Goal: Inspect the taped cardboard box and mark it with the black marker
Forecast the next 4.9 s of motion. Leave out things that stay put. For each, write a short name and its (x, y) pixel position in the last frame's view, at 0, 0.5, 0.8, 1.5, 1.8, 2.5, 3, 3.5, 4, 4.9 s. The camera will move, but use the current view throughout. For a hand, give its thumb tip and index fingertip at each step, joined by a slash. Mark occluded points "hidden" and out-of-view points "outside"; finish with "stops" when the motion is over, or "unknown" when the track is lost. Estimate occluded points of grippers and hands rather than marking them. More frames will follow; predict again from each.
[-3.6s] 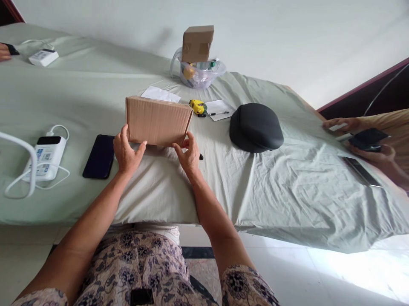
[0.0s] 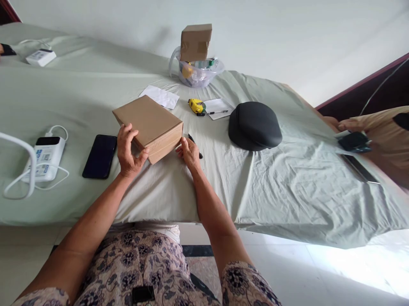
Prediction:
taped cardboard box: (150, 127) (152, 123) (150, 120) (157, 119) (162, 125) (165, 120) (162, 115) (162, 115) (162, 112) (167, 113)
left hand: (150, 151)/(138, 132) (149, 150)/(136, 131) (143, 148)/(131, 128) (154, 152)/(138, 134) (144, 156)/(139, 141) (144, 153)/(140, 139) (140, 140)/(139, 134) (142, 143)/(139, 143) (149, 148)/(140, 143) (145, 143)/(134, 129)
right hand: (182, 136)/(177, 145) (181, 138)/(184, 133) (160, 150)/(167, 136) (161, 153)/(181, 128) (169, 163)/(183, 135) (180, 157)/(185, 138) (175, 141)/(174, 142) (168, 150)/(167, 152) (162, 150)/(168, 150) (160, 152)/(163, 155)

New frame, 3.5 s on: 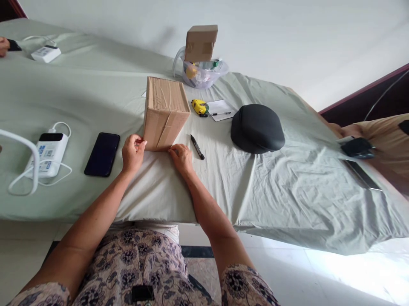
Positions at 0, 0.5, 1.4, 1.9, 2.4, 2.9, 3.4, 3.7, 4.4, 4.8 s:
taped cardboard box: (166, 114) (165, 112) (171, 112) (173, 120) (174, 120) (174, 122) (170, 127) (168, 128) (161, 131) (161, 126)
left hand: (144, 142)/(142, 142) (151, 147)/(143, 142) (147, 142)/(137, 128) (165, 157)/(141, 125) (163, 155)/(149, 129) (159, 154)/(147, 127) (159, 156)/(143, 123) (148, 148)/(131, 118) (135, 136)/(131, 134) (135, 137)/(129, 130)
right hand: (169, 149)/(169, 152) (164, 149)/(170, 150) (162, 151)/(165, 155) (162, 154)/(158, 159) (161, 151)/(161, 157) (194, 136)/(200, 131) (206, 136)/(201, 136) (201, 137)/(199, 136) (192, 139)/(189, 148) (191, 138)/(191, 131)

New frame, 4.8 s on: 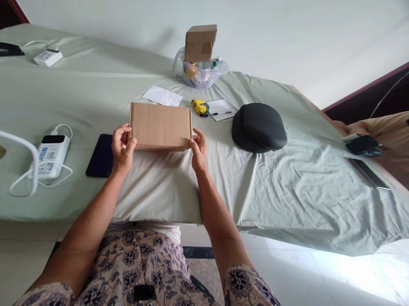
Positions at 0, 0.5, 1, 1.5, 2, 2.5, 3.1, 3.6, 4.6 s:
taped cardboard box: (160, 127) (168, 131) (167, 131) (165, 132) (163, 125) (165, 124) (160, 129) (159, 126) (155, 127)
left hand: (135, 138)/(129, 132) (137, 144)/(132, 128) (136, 144)/(134, 136) (129, 135)/(131, 143) (136, 146)/(135, 138) (137, 139)/(134, 134) (140, 138)/(133, 133) (141, 141)/(134, 139) (129, 135)/(122, 127)
right hand: (191, 138)/(191, 131) (201, 136)/(196, 144) (203, 138)/(195, 144) (199, 137)/(193, 145) (188, 137)/(186, 140) (191, 138)/(194, 136) (186, 138)/(187, 135) (176, 145)/(182, 143) (183, 152)/(190, 130)

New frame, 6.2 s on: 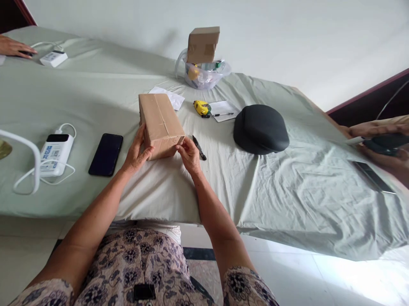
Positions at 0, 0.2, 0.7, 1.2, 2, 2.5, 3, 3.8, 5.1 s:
taped cardboard box: (161, 126) (162, 123) (164, 122) (163, 121) (166, 118) stops
black marker: (199, 148) (199, 148) (199, 148) (199, 148) (196, 148) (195, 147) (193, 154) (186, 156) (197, 142)
left hand: (153, 149)/(144, 124) (154, 147)/(146, 126) (149, 151)/(150, 142) (159, 147)/(139, 124) (175, 132)/(168, 120) (168, 134)/(168, 124) (165, 135)/(163, 126) (165, 140)/(159, 124) (108, 148)/(101, 145)

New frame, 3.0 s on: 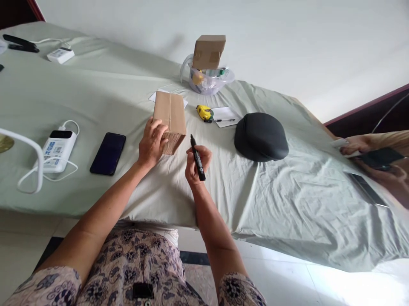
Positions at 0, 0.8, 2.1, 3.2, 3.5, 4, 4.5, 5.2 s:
black marker: (197, 158) (191, 160) (199, 146) stops
dark blue-screened smartphone: (108, 154) (108, 154) (113, 152) (127, 166) (157, 160) (168, 153) (167, 152) (114, 149)
left hand: (168, 138)/(167, 128) (168, 142)/(164, 126) (110, 147)/(103, 143) (123, 153)/(120, 148) (147, 150)/(144, 144) (158, 146)/(155, 140) (156, 146)/(153, 140) (105, 140)/(105, 135)
right hand: (187, 153)/(193, 146) (184, 152)/(181, 153) (187, 150)/(196, 143) (167, 163)/(163, 158) (172, 196)/(156, 179) (173, 187)/(168, 172) (171, 183)/(169, 173) (168, 172)/(165, 165)

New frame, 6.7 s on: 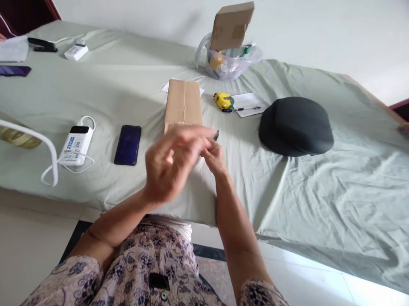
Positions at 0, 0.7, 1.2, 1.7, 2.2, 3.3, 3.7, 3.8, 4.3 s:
taped cardboard box: (183, 108) (185, 115) (185, 114) (183, 116) (182, 120) (181, 122) (184, 121) (186, 122) (192, 128)
left hand: (194, 142)/(204, 139) (176, 139)/(166, 122) (173, 146)/(166, 135) (169, 132)/(170, 133) (163, 131)/(150, 116) (170, 136)/(163, 121) (184, 147)/(178, 132) (184, 148)/(180, 134) (174, 142)/(178, 141)
right hand: (195, 144)/(195, 147) (182, 151)/(191, 139) (183, 147)/(193, 136) (205, 142)/(202, 136) (198, 144)/(193, 140) (190, 148)/(185, 144) (188, 148)/(184, 142) (188, 146)/(186, 140) (210, 137)/(208, 135)

